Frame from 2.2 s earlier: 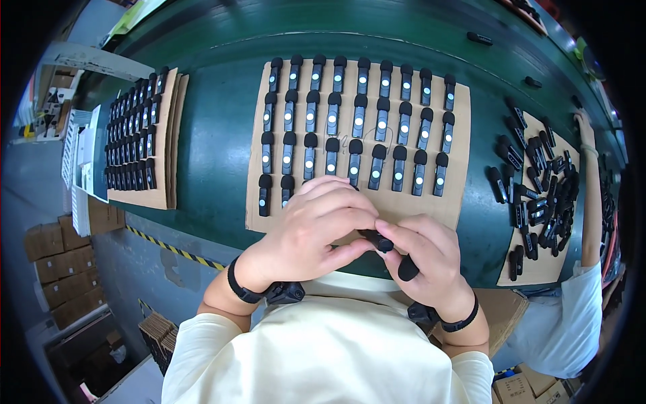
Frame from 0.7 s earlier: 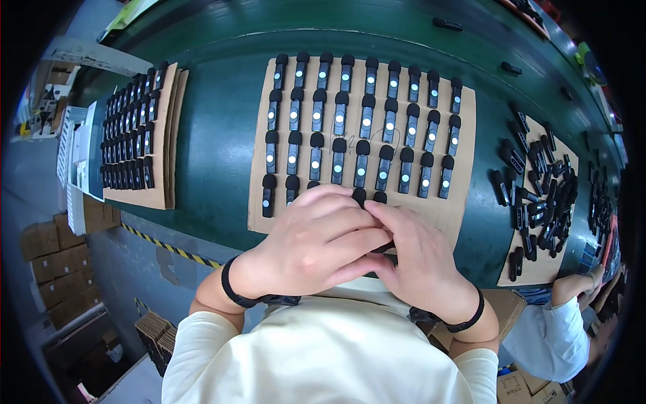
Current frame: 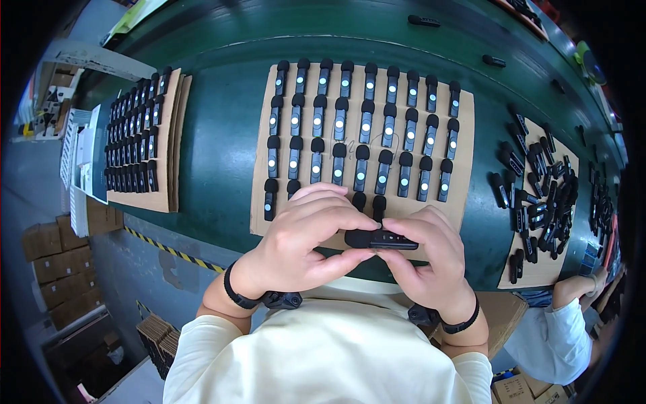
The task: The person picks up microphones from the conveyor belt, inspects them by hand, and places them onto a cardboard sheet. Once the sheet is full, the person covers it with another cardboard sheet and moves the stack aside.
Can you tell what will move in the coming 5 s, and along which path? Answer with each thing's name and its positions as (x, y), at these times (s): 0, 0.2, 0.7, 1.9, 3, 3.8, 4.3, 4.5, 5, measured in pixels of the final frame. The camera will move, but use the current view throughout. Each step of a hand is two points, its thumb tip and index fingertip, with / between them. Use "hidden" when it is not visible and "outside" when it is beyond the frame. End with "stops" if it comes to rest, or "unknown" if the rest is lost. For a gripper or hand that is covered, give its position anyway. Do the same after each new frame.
black clip-on microphone: (382, 239) (381, 241) (381, 241) (400, 231) (400, 217) stops
black clip-on microphone: (424, 21) (424, 21) (424, 21) (424, 21) (424, 21) (297, 26) (396, 251) (406, 259) (402, 256)
black clip-on microphone: (495, 62) (495, 62) (495, 62) (495, 62) (495, 62) (481, 43) (451, 262) (454, 278) (444, 274)
left hand: (363, 254)/(367, 227) (363, 249)/(370, 227) (364, 248)/(371, 227) (272, 193)/(264, 178) (288, 14)/(282, 11) (283, 56)/(280, 54) (359, 251)/(365, 226) (372, 258)/(376, 235) (374, 253)/(380, 234)
right hand: (379, 252)/(385, 228) (379, 250)/(389, 225) (383, 247)/(389, 227) (402, 257)/(402, 253) (458, 54)/(449, 39) (490, 87)/(487, 68) (401, 258)/(415, 220) (398, 265)/(412, 233) (392, 265)/(406, 235)

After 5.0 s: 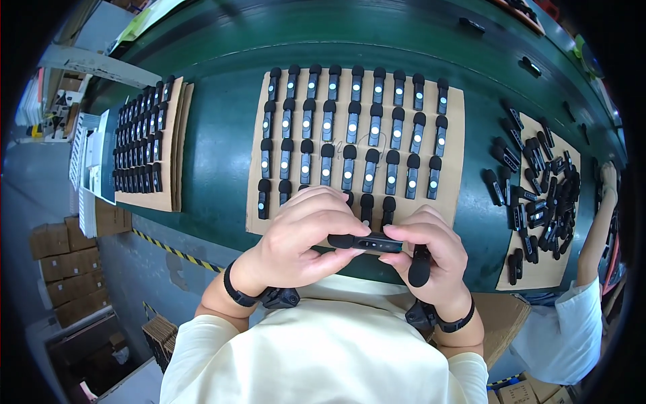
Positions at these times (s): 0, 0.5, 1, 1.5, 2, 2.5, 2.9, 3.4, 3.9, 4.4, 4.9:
black clip-on microphone: (365, 242) (374, 244) (414, 232) (407, 226) (410, 220) stops
black clip-on microphone: (419, 266) (406, 271) (422, 267) (407, 265) (421, 250) (386, 246) (381, 247) (375, 248) (422, 239) (427, 232) (431, 222)
left hand: (357, 248)/(360, 228) (361, 247)/(367, 228) (337, 232)/(338, 212) (333, 231)/(334, 214) (339, 238)/(342, 220) (367, 260)/(374, 233) (365, 256)/(371, 232) (363, 255)/(368, 230) (325, 231)/(326, 214) (276, 199)/(272, 183) (240, 120)/(237, 107)
right hand: (374, 260)/(386, 229) (378, 251)/(379, 233) (421, 253)/(419, 234) (406, 254)/(408, 238) (410, 255)/(420, 237) (381, 254)/(389, 236) (386, 254)/(391, 235) (382, 260)/(384, 241) (424, 253)/(428, 240) (425, 259)/(427, 252) (463, 225)/(467, 206)

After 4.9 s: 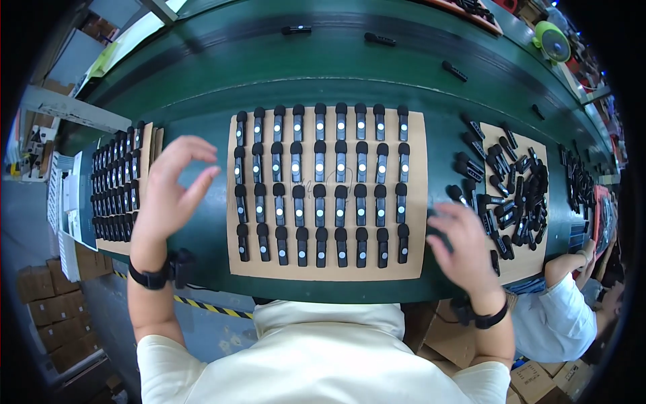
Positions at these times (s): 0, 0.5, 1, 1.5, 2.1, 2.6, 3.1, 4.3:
black clip-on microphone: (297, 29) (297, 29) (264, 31) (224, 49) (392, 299) (434, 307) (477, 271) (485, 280)
black clip-on microphone: (381, 39) (381, 39) (339, 31) (442, 97) (474, 231) (471, 227) stops
black clip-on microphone: (454, 71) (454, 71) (328, 27) (447, 116) (470, 251) stops
left hand: (213, 171)/(208, 159) (241, 59)/(239, 49) (259, 39)/(258, 30) (203, 71)/(200, 63) (349, 293)/(352, 277) (377, 305)/(386, 290) (302, 274)/(302, 262) (286, 269)/(287, 261)
right hand: (434, 240)/(435, 223) (454, 77)/(454, 65) (363, 51)/(362, 43) (460, 138)/(459, 120) (467, 262)/(474, 244) (418, 297)/(427, 283) (466, 272)/(478, 260) (470, 279)/(485, 270)

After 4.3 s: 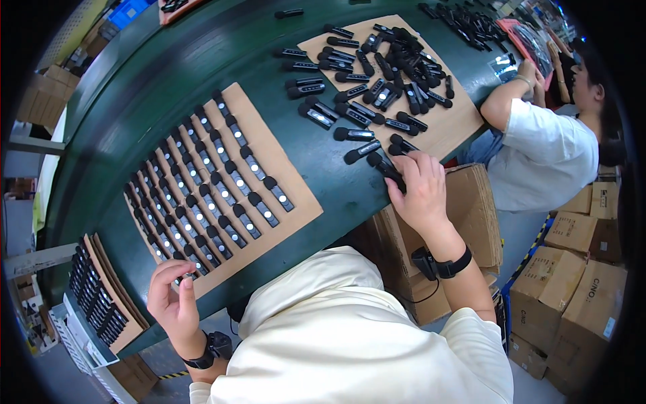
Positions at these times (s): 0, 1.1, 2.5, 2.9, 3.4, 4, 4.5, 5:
plain brown cardboard sheet: (466, 207) (441, 216) hidden (148, 221) (191, 219) (191, 210) (192, 213) (192, 206)
left hand: (187, 276)/(184, 270) (172, 279)/(172, 270) (161, 278)/(159, 265) (151, 268)/(141, 247) (180, 281)/(160, 271) (165, 267)/(151, 255) (156, 264)/(150, 251) (152, 258)/(144, 244)
right hand: (393, 179)/(397, 160) (473, 230)/(484, 215) unknown

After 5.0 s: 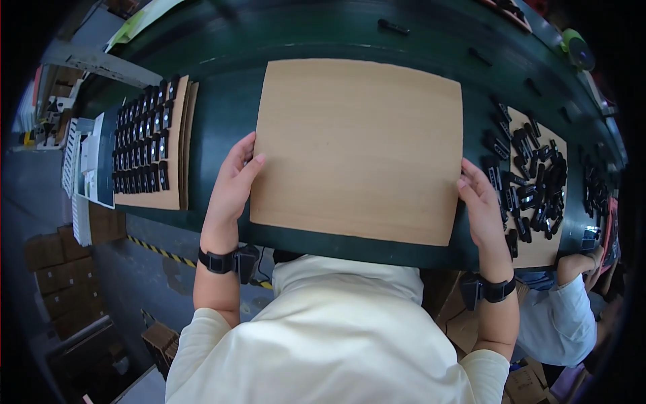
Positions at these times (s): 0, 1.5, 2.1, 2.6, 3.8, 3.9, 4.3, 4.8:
black clip-on microphone: (394, 27) (394, 27) (325, 23) (368, 147) (385, 218) (384, 219) (387, 218) (252, 123)
black clip-on microphone: (479, 58) (447, 39) (453, 29) (493, 170) (447, 229) (447, 228) (441, 232) (405, 189)
left hand: (262, 155)/(257, 134) (303, 28)/(311, 11) (316, 26)/(315, 22) (333, 149)/(336, 126) (378, 229)/(383, 202) (382, 229)/(389, 202) (377, 220)/(393, 201) (267, 138)/(267, 122)
right hand: (459, 182)/(458, 160) (462, 55)/(457, 39) (458, 57)/(455, 46) (451, 193)/(459, 158) (394, 230)/(406, 203) (394, 227)/(407, 204) (386, 229)/(400, 208) (395, 194)/(391, 169)

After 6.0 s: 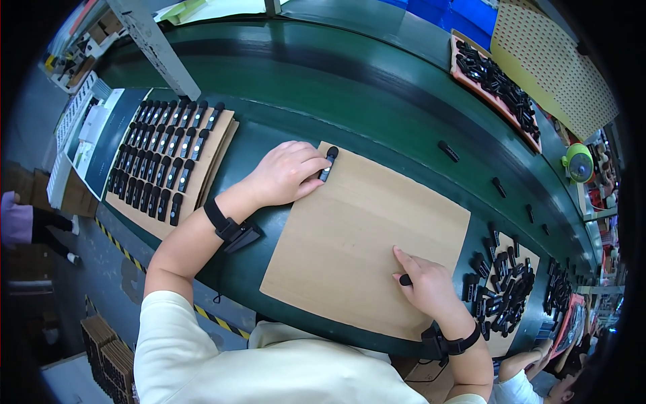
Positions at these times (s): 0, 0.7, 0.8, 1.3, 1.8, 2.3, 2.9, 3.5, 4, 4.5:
black clip-on microphone: (407, 280) (424, 278) (430, 284) (395, 254) (390, 256) (389, 255) (361, 192) (349, 173) stops
black clip-on microphone: (448, 150) (448, 150) (448, 150) (448, 150) (448, 150) (448, 150) (448, 150) (448, 150) (448, 150) (347, 92)
black clip-on microphone: (499, 187) (499, 187) (499, 187) (499, 187) (499, 187) (499, 187) (499, 187) (499, 187) (499, 187) (420, 131)
left hand: (315, 181)/(326, 167) (316, 178)/(324, 157) (324, 181)/(331, 155) (364, 263)/(385, 230) (369, 263)/(382, 240) (371, 263)/(380, 242) (321, 171)/(316, 156) (324, 178)/(320, 149) (315, 128)/(314, 110) (331, 104)/(336, 92)
right hand: (397, 277)/(397, 250) (418, 285)/(418, 260) (422, 290)/(422, 266) (385, 266)/(390, 242) (390, 266)/(395, 243) (391, 267)/(396, 248) (367, 204)/(369, 187) (348, 196)/(351, 184) (402, 165)/(408, 146) (423, 150)/(428, 139)

